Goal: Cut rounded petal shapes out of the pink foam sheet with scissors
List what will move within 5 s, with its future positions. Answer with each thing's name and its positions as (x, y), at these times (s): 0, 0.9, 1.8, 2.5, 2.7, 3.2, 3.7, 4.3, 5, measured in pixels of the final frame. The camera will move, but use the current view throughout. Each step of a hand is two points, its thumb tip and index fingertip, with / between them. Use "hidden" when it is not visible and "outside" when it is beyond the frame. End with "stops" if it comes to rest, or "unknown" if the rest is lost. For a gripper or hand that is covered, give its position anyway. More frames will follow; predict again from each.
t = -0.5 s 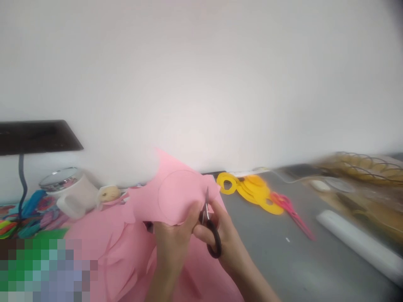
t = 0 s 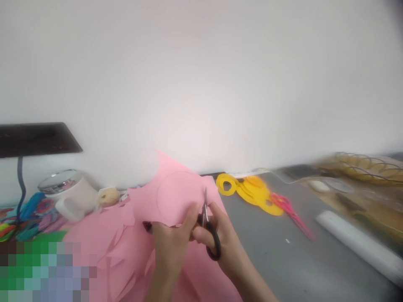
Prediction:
left hand: (198, 202)/(193, 210) (185, 197)/(179, 202) (201, 204)/(200, 212) (201, 200)/(203, 214) (203, 203)/(201, 211) (199, 202)/(200, 209) (197, 202)/(198, 207) (196, 201)/(191, 212) (197, 201)/(191, 212)
right hand: (186, 228)/(199, 214) (190, 229)/(196, 214) (190, 226)/(200, 209) (190, 235)/(202, 215) (191, 231)/(202, 216) (187, 227)/(197, 214) (187, 226)/(196, 216) (183, 235)/(197, 211) (185, 231)/(195, 208)

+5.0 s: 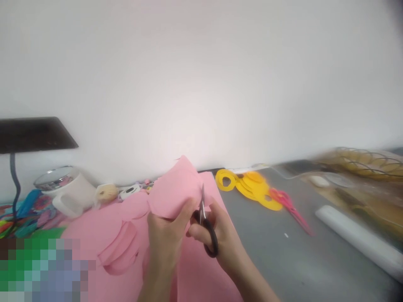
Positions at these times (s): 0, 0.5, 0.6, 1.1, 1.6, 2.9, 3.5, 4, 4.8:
left hand: (195, 197)/(189, 208) (189, 196)/(184, 210) (189, 196)/(184, 206) (192, 197)/(185, 197) (188, 198)/(188, 202) (192, 205)/(186, 210) (196, 202)/(188, 193) (196, 203)/(188, 193) (192, 203)/(188, 199)
right hand: (182, 227)/(194, 204) (182, 231)/(190, 203) (182, 231)/(191, 203) (182, 234)/(195, 202) (185, 232)/(190, 205) (187, 231)/(190, 204) (182, 234)/(192, 201) (181, 235)/(192, 201) (180, 234)/(191, 215)

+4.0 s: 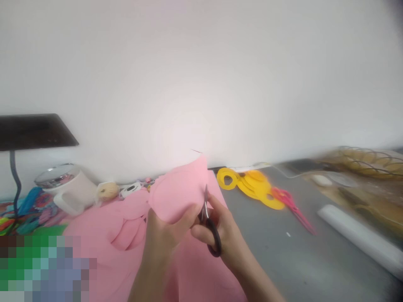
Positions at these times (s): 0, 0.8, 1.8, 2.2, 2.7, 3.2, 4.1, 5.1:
left hand: (198, 202)/(190, 192) (195, 202)/(190, 198) (192, 198)/(189, 194) (193, 200)/(190, 197) (191, 201)/(188, 203) (187, 200)/(183, 211) (192, 201)/(191, 208) (186, 201)/(181, 215)
right hand: (184, 235)/(194, 200) (182, 233)/(193, 214) (182, 235)/(194, 209) (183, 237)/(196, 202) (183, 234)/(195, 206) (187, 231)/(193, 205) (184, 234)/(202, 205) (187, 232)/(198, 205)

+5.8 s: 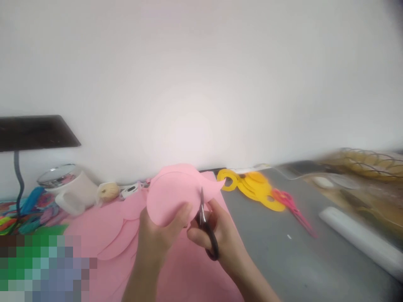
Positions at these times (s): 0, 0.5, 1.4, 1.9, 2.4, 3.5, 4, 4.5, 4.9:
left hand: (188, 201)/(186, 206) (189, 203)/(184, 203) (183, 200)/(179, 212) (190, 201)/(187, 199) (188, 202)/(183, 197) (190, 205)/(181, 203) (188, 202)/(185, 197) (186, 203)/(183, 207) (186, 202)/(181, 212)
right hand: (185, 234)/(201, 212) (186, 233)/(208, 217) (184, 233)/(199, 216) (180, 233)/(205, 222) (185, 230)/(210, 223) (184, 234)/(201, 223) (186, 233)/(204, 225) (189, 233)/(209, 239) (190, 232)/(193, 210)

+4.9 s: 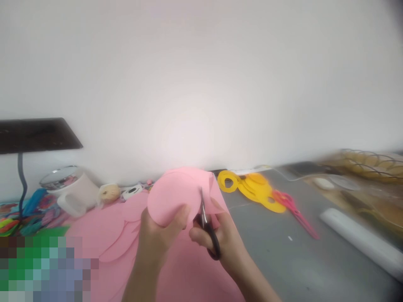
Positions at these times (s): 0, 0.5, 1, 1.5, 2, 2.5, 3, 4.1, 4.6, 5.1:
black-handled scissors: (205, 222) (204, 224) (205, 223) (204, 224) (205, 223) (202, 225) (204, 224) (204, 224) (203, 228) (197, 235)
pink foam piece with a circle outline: (174, 198) (172, 197) (175, 199) (174, 200) (173, 199) (171, 199) (172, 199) (172, 199) (169, 198) (145, 191)
left hand: (186, 204)/(182, 214) (182, 201)/(177, 212) (191, 204)/(184, 202) (191, 207)/(184, 210) (189, 208)/(178, 214) (188, 202)/(181, 208) (189, 205)/(180, 201) (188, 209)/(177, 214) (187, 203)/(183, 209) (164, 194)/(159, 190)
right hand: (191, 234)/(194, 212) (191, 233)/(192, 210) (182, 239)/(196, 213) (183, 237)/(197, 213) (188, 236)/(194, 210) (188, 237)/(194, 213) (187, 237)/(206, 218) (192, 237)/(198, 216) (186, 243)/(205, 244) (181, 260)/(183, 215)

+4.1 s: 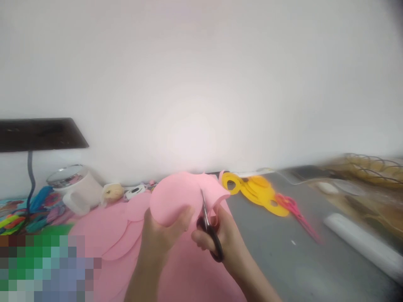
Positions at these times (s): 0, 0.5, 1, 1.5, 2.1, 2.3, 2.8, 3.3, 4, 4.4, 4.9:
black-handled scissors: (208, 225) (206, 229) (200, 236) (204, 229) (210, 225) stops
pink foam piece with a circle outline: (176, 200) (174, 198) (150, 191) (160, 193) (180, 200) stops
left hand: (192, 210)/(181, 214) (193, 203)/(188, 210) (169, 195)/(164, 190) (176, 197)/(170, 194) (190, 204)/(191, 207) (193, 205)/(194, 209) (194, 206)/(194, 207) (192, 205)/(192, 212) (191, 205)/(189, 207) (189, 202)/(190, 209) (190, 204)/(188, 211)
right hand: (196, 238)/(201, 217) (190, 244)/(209, 245) (185, 261)/(186, 215) (187, 245)/(188, 229) (196, 240)/(201, 234) (197, 237)/(203, 233) (193, 240)/(200, 234) (192, 238)/(201, 235) (188, 238)/(198, 236) (189, 238)/(200, 235) (188, 237)/(199, 241)

